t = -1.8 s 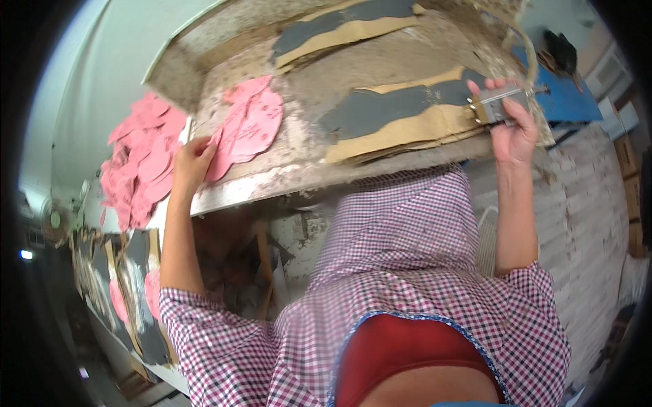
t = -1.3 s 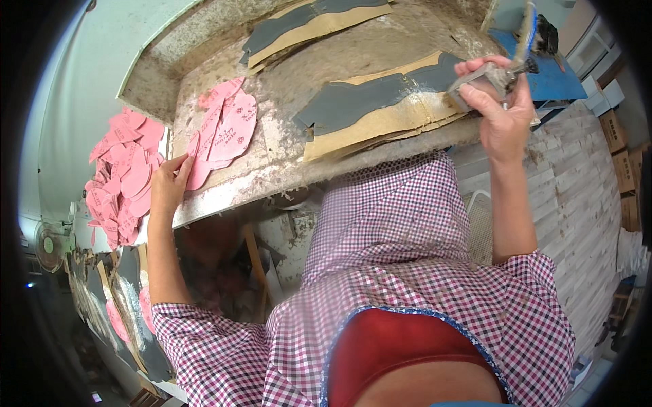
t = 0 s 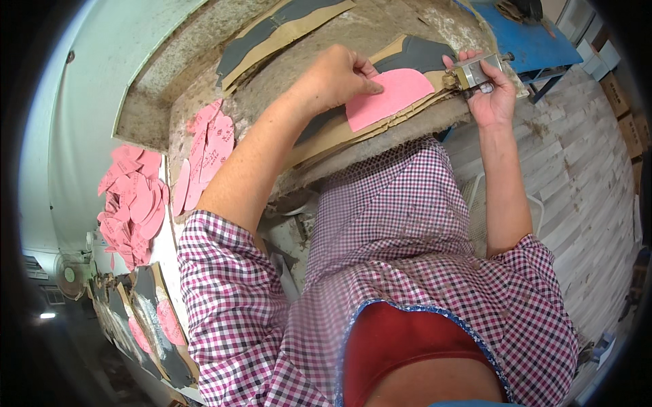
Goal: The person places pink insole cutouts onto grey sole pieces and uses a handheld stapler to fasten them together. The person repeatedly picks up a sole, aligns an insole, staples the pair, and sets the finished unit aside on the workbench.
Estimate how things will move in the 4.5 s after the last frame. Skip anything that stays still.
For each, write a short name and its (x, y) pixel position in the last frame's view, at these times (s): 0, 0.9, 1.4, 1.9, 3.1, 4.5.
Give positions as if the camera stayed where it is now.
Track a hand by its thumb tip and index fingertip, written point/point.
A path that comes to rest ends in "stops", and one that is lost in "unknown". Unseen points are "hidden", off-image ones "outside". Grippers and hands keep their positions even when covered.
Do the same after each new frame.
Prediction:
metal glue spray gun with hose: (476, 72) (480, 64) (390, 88) (467, 60) (422, 25) (460, 80)
grey and tan shoe piece: (379, 86) (379, 86) (354, 102) (366, 91) (356, 96) (356, 98)
pink half-round cutout: (389, 98) (392, 101) (365, 117) (389, 101) (387, 102) hidden
left hand: (380, 89)/(372, 84) (374, 97)/(342, 62) (304, 133)/(276, 120) (305, 137)/(275, 117) (310, 131)/(281, 100) (301, 146)/(324, 132)
right hand: (482, 61)/(478, 53) (481, 57)/(487, 42) (375, 93)/(392, 54) (453, 55)/(471, 33) (402, 26)/(423, 1) (455, 80)/(472, 37)

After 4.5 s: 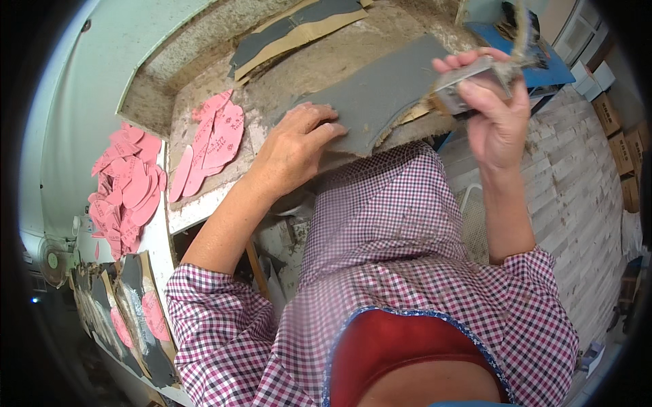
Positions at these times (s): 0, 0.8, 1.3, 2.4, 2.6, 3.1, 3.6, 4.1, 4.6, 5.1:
metal glue spray gun with hose: (471, 85) (452, 58) (471, 38) (459, 77) (465, 77) (458, 80) (452, 86) (471, 79) (470, 87) (480, 78)
grey and tan shoe piece: (372, 97) (374, 99) (383, 91) (108, 335) (107, 331) stops
pink half-round cutout: (180, 173) (180, 173) (180, 173) (180, 173) (180, 173) (187, 173) (170, 151) (360, 91) (397, 112) (399, 112)
left hand: (312, 139)/(336, 127) (321, 149)/(334, 139) (319, 153)/(338, 132) (126, 366)/(120, 370) (113, 333)/(101, 334) (189, 175)/(183, 172) (162, 162)/(158, 159) (346, 89)/(339, 85) (388, 108)/(378, 104) (376, 98)/(351, 75)
right hand: (466, 85)/(483, 49) (437, 55)/(455, 36) (457, 34)/(475, 22) (473, 60)/(463, 51) (475, 64)/(464, 53) (460, 76)/(466, 52) (434, 88)/(451, 60) (474, 70)/(480, 58) (477, 76)/(477, 69) (470, 74)/(486, 56)

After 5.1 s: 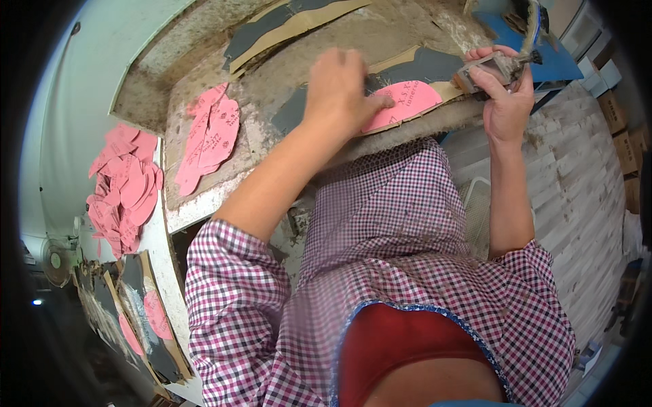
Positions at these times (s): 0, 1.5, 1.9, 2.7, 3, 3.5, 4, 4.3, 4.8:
metal glue spray gun with hose: (487, 72) (402, 34) (419, 39) (493, 61) (512, 67) (471, 66) (409, 61) (444, 27) (495, 65)
grey and tan shoe piece: (379, 86) (363, 98) (361, 100) (364, 70) (415, 27) (374, 90) (357, 102) (370, 92) (333, 66)
pink half-round cutout: (401, 105) (391, 105) (396, 105) (382, 87) hidden hidden hidden hidden hidden
left hand: (376, 90)/(350, 66) (307, 112)/(304, 98) (309, 114)/(303, 98) (281, 90)/(276, 68) (316, 72)/(345, 58) (308, 141)/(328, 128) (312, 147)/(330, 134) (314, 148)/(332, 136) (273, 109)/(278, 81)
right hand: (476, 68)/(493, 50) (381, 39)/(401, 15) (398, 39)/(422, 15) (484, 52)/(508, 32) (516, 60)/(535, 32) (456, 62)/(475, 41) (397, 61)/(416, 32) (423, 28)/(443, 10) (514, 60)/(504, 43)

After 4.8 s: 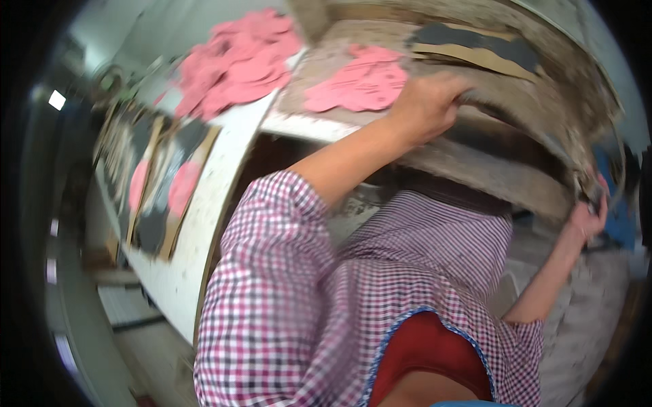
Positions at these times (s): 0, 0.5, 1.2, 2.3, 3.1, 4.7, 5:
metal glue spray gun with hose: (589, 190) (586, 189) (582, 199) hidden (595, 191) (592, 218) (589, 214)
grey and tan shoe piece: (514, 112) (124, 148) (125, 170) stops
grey and tan shoe piece: (477, 48) (477, 48) (483, 45) (535, 154) (518, 144) stops
stack of grey and tan shoe pieces: (475, 58) (475, 58) (482, 57) (514, 187) (504, 179) stops
pink half-round cutout: hidden (144, 146) (134, 181) stops
pink half-round cutout: hidden hidden hidden hidden (358, 64) (532, 169) (526, 169)
left hand: (449, 102)/(469, 88) (115, 205)/(114, 204) (470, 33)/(453, 12) (541, 148)/(534, 133) (359, 73)/(335, 63) (533, 157)/(530, 153) (524, 158)/(522, 154)
right hand: (603, 196)/(604, 179) (599, 184)/(596, 172) (590, 196)/(594, 187) (596, 231)/(599, 219) (593, 191)/(614, 178) (597, 219)/(610, 207) (596, 215)/(607, 203)

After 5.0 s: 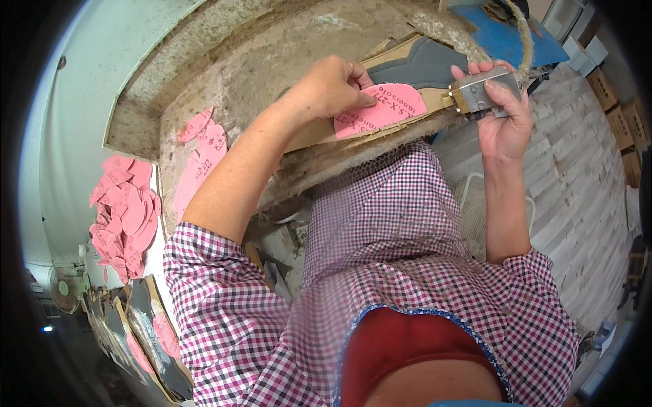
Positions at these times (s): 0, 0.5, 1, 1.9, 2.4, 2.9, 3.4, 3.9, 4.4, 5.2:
metal glue spray gun with hose: (483, 92) (490, 91) (388, 81) (460, 31) (340, 43) (458, 57) (441, 69) (517, 71) (416, 84) (379, 50)
grey and tan shoe piece: (367, 86) (367, 86) (346, 98) (364, 92) (349, 97) (361, 95) (356, 96) (384, 1) (343, 98) (343, 108)
pink half-round cutout: (381, 109) (387, 106) (363, 113) (388, 105) (367, 115) (386, 109) (386, 108) hidden hidden hidden
left hand: (370, 102)/(366, 99) (367, 100)/(338, 65) (286, 112)/(267, 108) (289, 113)/(287, 94) (292, 116)/(288, 96) (294, 117)/(291, 97) (294, 119)/(291, 96) (291, 35)/(314, 6) (302, 153)/(315, 141) (307, 168)/(321, 154)
right hand: (491, 85)/(496, 61) (488, 83)/(502, 61) (370, 90)/(394, 51) (441, 27)/(464, 9) (322, 48)/(347, 8) (442, 51)/(465, 31) (426, 67)/(451, 39) (520, 68)/(543, 40) (402, 84)/(426, 43) (360, 53)/(380, 17)

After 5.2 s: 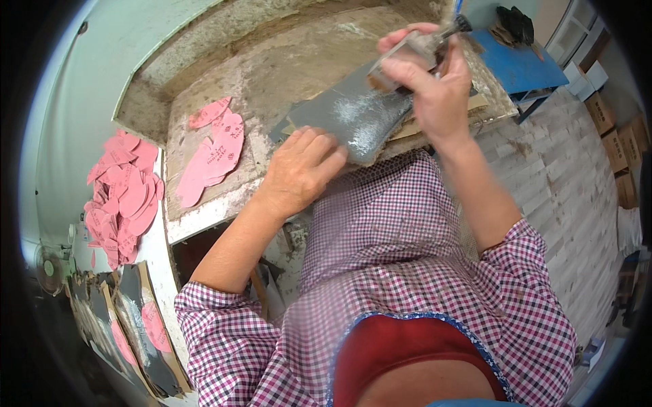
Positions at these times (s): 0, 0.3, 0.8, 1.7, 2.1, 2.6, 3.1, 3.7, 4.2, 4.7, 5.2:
metal glue spray gun with hose: (407, 61) (474, 43) (445, 84) (463, 90) (466, 93) (440, 73) (439, 78) (457, 82) (457, 82) (472, 77) (398, 89)
grey and tan shoe piece: (365, 110) (378, 98) (331, 66) (109, 340) (112, 333) stops
grey and tan shoe piece: (405, 128) (405, 128) (405, 128) (405, 128) (405, 128) (405, 128) (405, 128) (405, 128) (405, 128) (405, 128) (347, 111)
pink half-round cutout: hidden hidden (352, 63) (120, 335) stops
pink half-round cutout: hidden hidden hidden (203, 164) (207, 171) (168, 168) (244, 117) (389, 113) (388, 113) (398, 108) (372, 120)
left hand: (323, 164)/(340, 151) (324, 159)/(340, 143) (289, 94)/(288, 86) (123, 356)/(111, 357) (213, 186)/(198, 173) (166, 179)/(164, 174) (225, 125)/(227, 123) (385, 101)/(378, 101) (372, 101)/(364, 94) (373, 124)/(386, 101) (299, 131)/(275, 120)
right hand: (392, 62)/(411, 33) (464, 35)/(480, 24) (452, 76)/(449, 61) (475, 75)/(462, 64) (479, 82)/(468, 70) (429, 73)/(449, 43) (432, 73)/(445, 47) (466, 72)/(464, 65) (465, 74)/(464, 66) (462, 72)/(479, 55) (381, 95)/(400, 60)

